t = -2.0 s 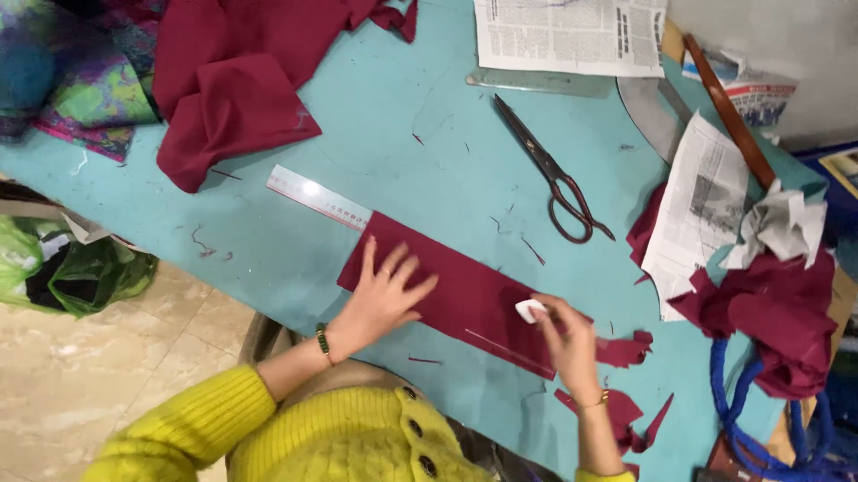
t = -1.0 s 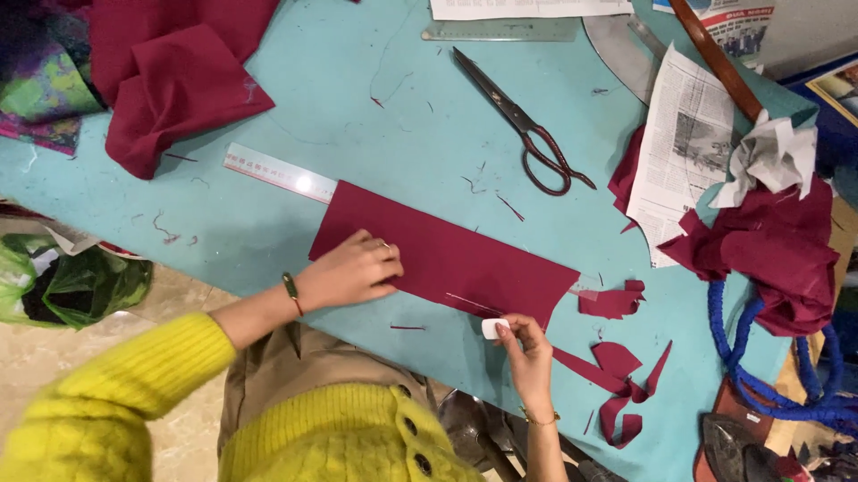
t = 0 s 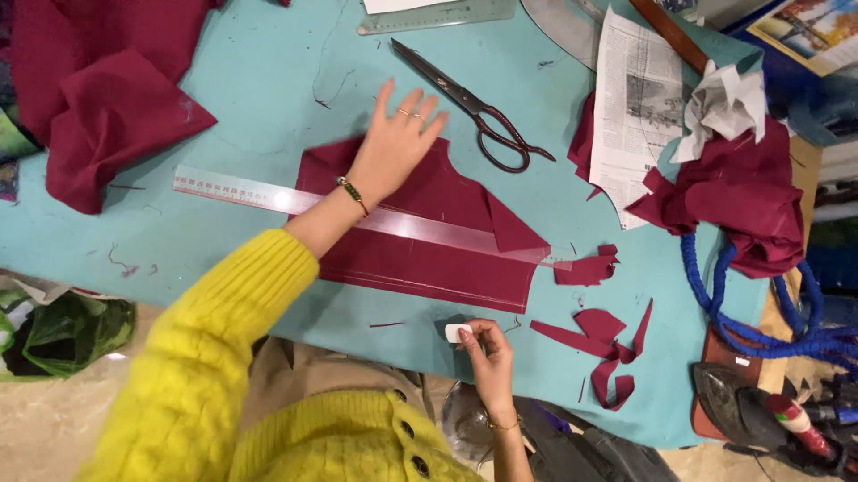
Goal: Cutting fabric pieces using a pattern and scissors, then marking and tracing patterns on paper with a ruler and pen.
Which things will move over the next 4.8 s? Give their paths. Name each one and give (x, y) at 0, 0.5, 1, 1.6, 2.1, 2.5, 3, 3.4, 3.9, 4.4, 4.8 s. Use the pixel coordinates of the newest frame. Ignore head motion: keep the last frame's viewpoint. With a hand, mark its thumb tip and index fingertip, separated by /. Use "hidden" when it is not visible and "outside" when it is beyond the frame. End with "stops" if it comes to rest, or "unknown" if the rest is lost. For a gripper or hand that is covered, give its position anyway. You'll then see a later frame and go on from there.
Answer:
burgundy cut fabric panel: (416, 234) (402, 215) (402, 215) (402, 215) (402, 215) (403, 221) (404, 221) (363, 193) (363, 193) (363, 193) (354, 194)
long clear ruler with red markings: (375, 220) (372, 218) (363, 223) (366, 287) (372, 314) (373, 312) (377, 310) (378, 308) (379, 313) stops
white tailor's chalk: (457, 332) (378, 323) (333, 313) (352, 385) (392, 382) (505, 240) (496, 229) (446, 218) (426, 239) (359, 398) (347, 388)
left hand: (411, 130)/(440, 113) (339, 222)/(327, 197) (335, 222)/(322, 217) (386, 289)/(390, 271) (392, 268)/(407, 199) (393, 270)/(401, 213) (395, 270)/(403, 213) (366, 231)/(345, 236) (355, 218)/(348, 215) (345, 220)/(347, 202) (311, 210)/(312, 181)
right hand: (464, 332)/(463, 331) (382, 326)/(386, 322) (337, 320)/(341, 319) (358, 384)/(354, 395) (384, 374)/(387, 371) (513, 236)/(517, 248) (504, 224)/(507, 227) (448, 221)/(458, 214) (420, 247)/(423, 238) (360, 399)/(359, 397) (358, 385)/(350, 399)

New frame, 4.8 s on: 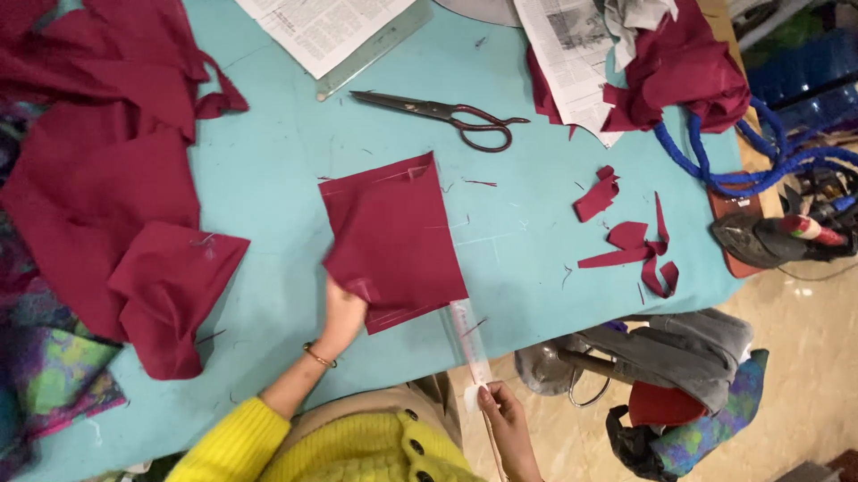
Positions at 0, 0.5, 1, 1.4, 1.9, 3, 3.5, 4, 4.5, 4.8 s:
long clear ruler with red markings: (466, 328) (486, 322) (549, 318) (573, 288) (454, 268) (447, 250) stops
white tailor's chalk: (475, 396) (494, 376) (544, 366) (574, 346) (510, 279) (516, 229) (445, 231) (398, 236) (540, 240) (554, 234)
left hand: (370, 273)/(356, 248) (350, 243)/(345, 253) (292, 275)/(273, 274) (242, 285)/(220, 278) (420, 301)/(410, 263) (415, 293)/(404, 258) (429, 294)/(411, 261) (433, 297)/(416, 259) (435, 295)/(419, 255) (423, 274)/(409, 250)
right hand: (483, 389)/(482, 404) (503, 370)/(498, 378) (555, 363)/(548, 370) (585, 342)/(580, 346) (509, 274)/(513, 274) (525, 226)/(524, 228) (449, 233)/(447, 229) (404, 238)/(393, 236) (544, 233)/(529, 232) (559, 234)/(558, 231)

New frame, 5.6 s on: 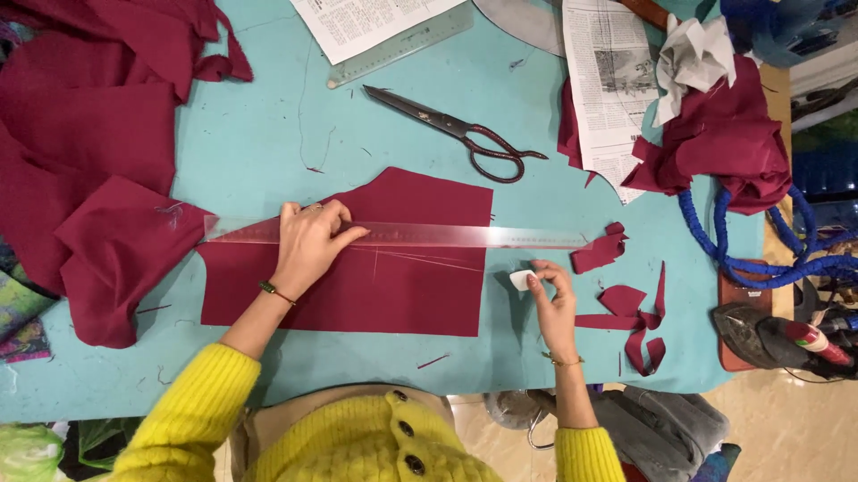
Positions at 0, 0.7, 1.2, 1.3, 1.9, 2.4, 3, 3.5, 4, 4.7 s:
white tailor's chalk: (521, 278) (511, 292) (503, 292) (503, 293) (499, 290) (393, 264) (380, 276) (378, 259) (404, 258) (518, 277)
right hand: (529, 275)/(532, 280) (519, 289)/(520, 294) (511, 290)/(512, 294) (511, 290)/(513, 294) (508, 289)/(507, 292) (404, 275)/(389, 267) (388, 287)/(374, 280) (386, 269)/(373, 267) (402, 270)/(401, 271) (522, 281)/(521, 278)

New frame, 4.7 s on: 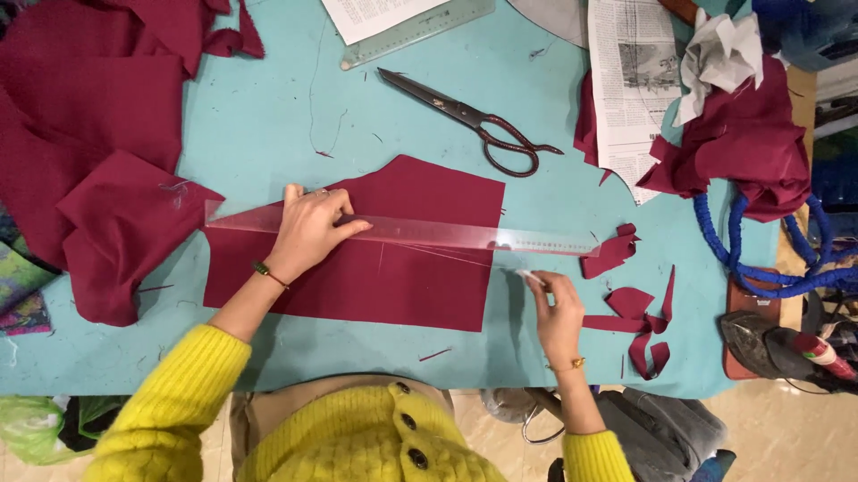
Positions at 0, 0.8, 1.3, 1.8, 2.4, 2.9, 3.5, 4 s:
burgundy cut fabric panel: (369, 250) (369, 250) (349, 246) (427, 253) (747, 136) stops
long clear ruler with red markings: (402, 230) (501, 260) (648, 206) (660, 208) stops
white tailor's chalk: (527, 274) (579, 309) (669, 242) (700, 253) stops
bunch of burgundy fabric offcuts: (586, 122) (586, 122) (586, 122) (586, 122) (586, 122) (586, 122) (577, 130) (529, 273)
left hand: (366, 226)/(345, 219) (357, 233)/(340, 216) (282, 220)/(238, 199) (429, 254)/(424, 242) (444, 266)/(440, 242) (448, 265)/(444, 240) (448, 264)/(445, 240) (445, 268)/(439, 247)
right hand: (531, 278)/(530, 276) (578, 302)/(576, 306) (671, 236)/(668, 242) (599, 237)/(617, 202) (841, 131)/(857, 126) (692, 170)/(686, 173) (595, 138)/(591, 139) (545, 303)/(542, 302)

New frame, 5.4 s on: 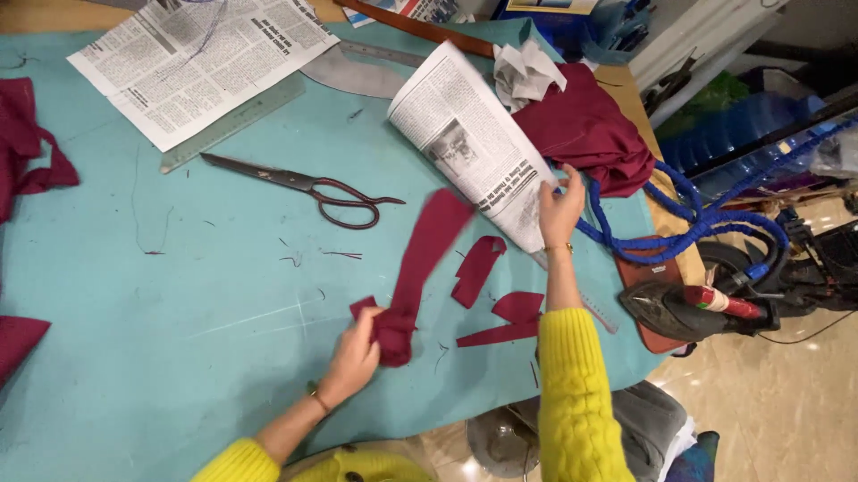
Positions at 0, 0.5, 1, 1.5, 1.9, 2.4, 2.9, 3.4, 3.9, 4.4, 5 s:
newspaper bodice pattern: (472, 145) (433, 193) (422, 212) stops
bunch of burgundy fabric offcuts: (402, 301) (390, 311) (415, 330) (421, 338) (391, 336) (321, 337) (224, 405) outside outside outside hidden
curly burgundy fabric strip: (516, 321) (516, 321) (516, 321) (535, 324) (454, 350) hidden hidden hidden hidden hidden hidden
left hand: (370, 343)/(385, 314) (389, 337)/(370, 295) (395, 359)/(411, 337) (409, 354)/(423, 333) (380, 360)/(403, 327) (300, 372)/(286, 352) (218, 426)/(202, 399) outside outside outside (367, 320)/(360, 294)
right hand: (547, 182)/(564, 164) (475, 279)/(504, 258) (450, 345)/(454, 345) (516, 317)/(514, 312) (458, 320)/(452, 307) (476, 271)/(484, 251) (418, 284)/(422, 274) (314, 363)/(318, 344) (326, 385)/(341, 370) (350, 395)/(352, 374) (466, 305)/(471, 289)

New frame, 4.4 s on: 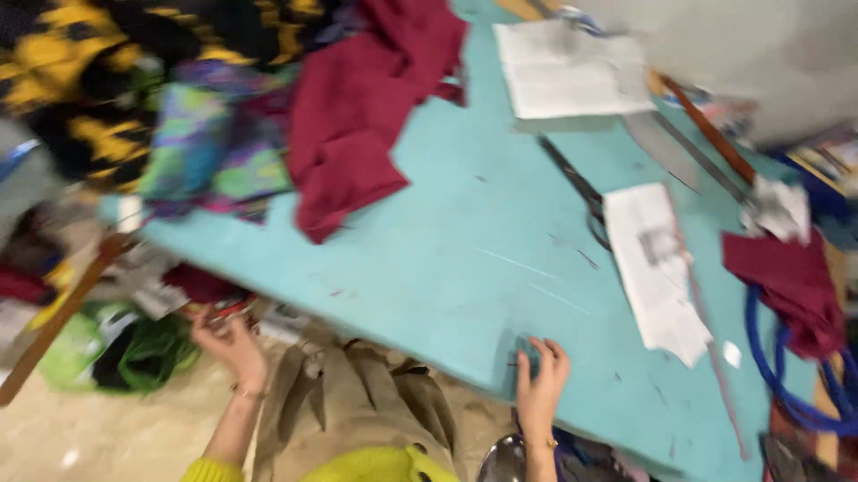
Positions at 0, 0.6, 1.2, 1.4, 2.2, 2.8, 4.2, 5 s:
large black tailor's scissors: (590, 198) (590, 198) (590, 198) (590, 198) (619, 271) (635, 370) (619, 366) (606, 371)
newspaper bodice pattern: (657, 270) (657, 270) (548, 270) (492, 261) (471, 243) (514, 244) (515, 254) (518, 255)
left hand: (233, 321)/(207, 310) (563, 309)/(556, 286) (500, 271)/(502, 266) (443, 256)/(442, 249) (458, 325)/(469, 318) (528, 330)/(525, 317) (556, 348)/(524, 319) (529, 334)/(526, 319)
right hand: (524, 356)/(529, 341) (626, 347)/(635, 337) (661, 312)/(668, 300) (606, 260)/(619, 242) (607, 320)/(608, 303) (635, 384)/(591, 392) (609, 380)/(571, 364) (594, 381)/(565, 361)

